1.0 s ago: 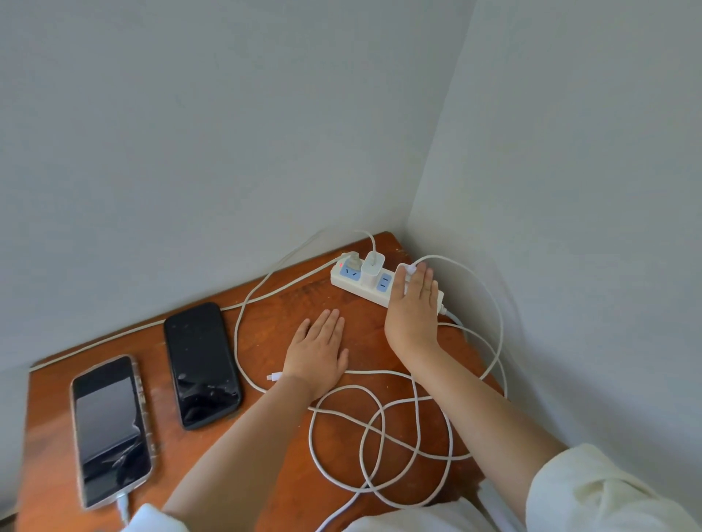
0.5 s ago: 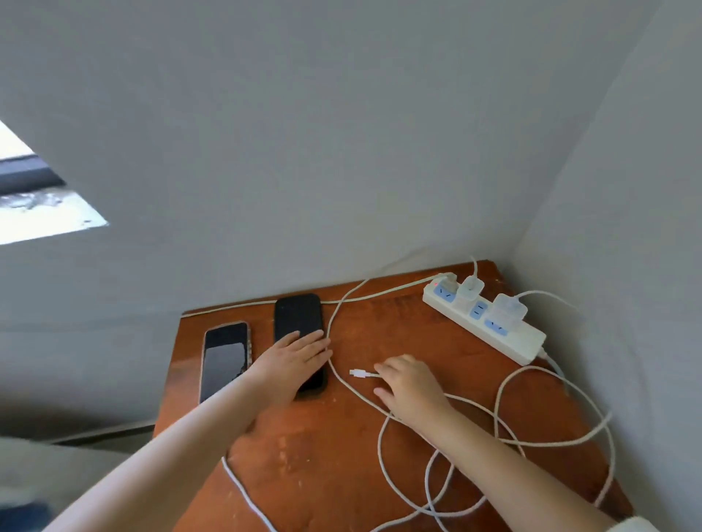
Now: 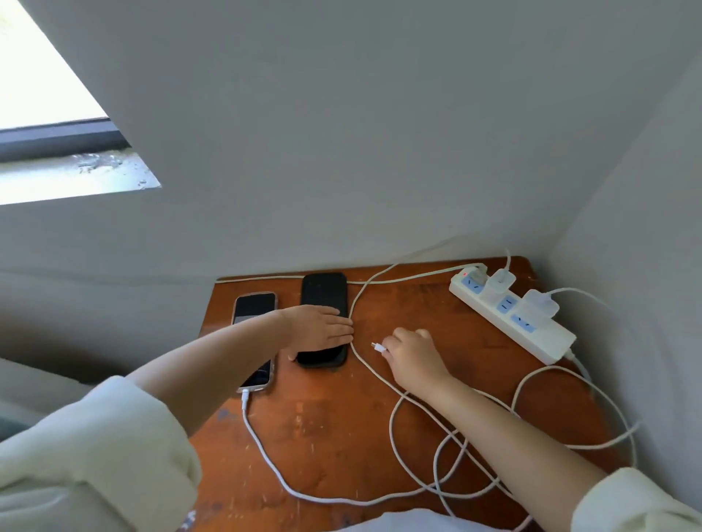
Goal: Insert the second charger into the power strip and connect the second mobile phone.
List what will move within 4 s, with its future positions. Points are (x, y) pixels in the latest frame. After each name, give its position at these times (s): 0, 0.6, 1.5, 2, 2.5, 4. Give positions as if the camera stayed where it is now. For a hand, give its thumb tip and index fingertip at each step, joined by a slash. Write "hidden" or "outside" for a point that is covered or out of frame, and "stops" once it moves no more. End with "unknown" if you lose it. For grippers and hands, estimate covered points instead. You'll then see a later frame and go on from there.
black smartphone with dark case: (324, 319) (328, 341) (339, 346) (335, 348) (334, 351) (311, 339)
white charging cable: (381, 348) (381, 356) (389, 362) (382, 374) (381, 377) (308, 397)
left hand: (301, 348)/(355, 333) (350, 375)/(358, 306) (371, 383)/(372, 311) (361, 388)/(374, 319) (361, 390)/(373, 322) (400, 344)/(389, 315)
right hand: (380, 350)/(379, 343) (381, 356)/(380, 351) (387, 349)/(387, 347) (382, 364)/(386, 366) (381, 375)/(386, 376) (420, 363)/(422, 334)

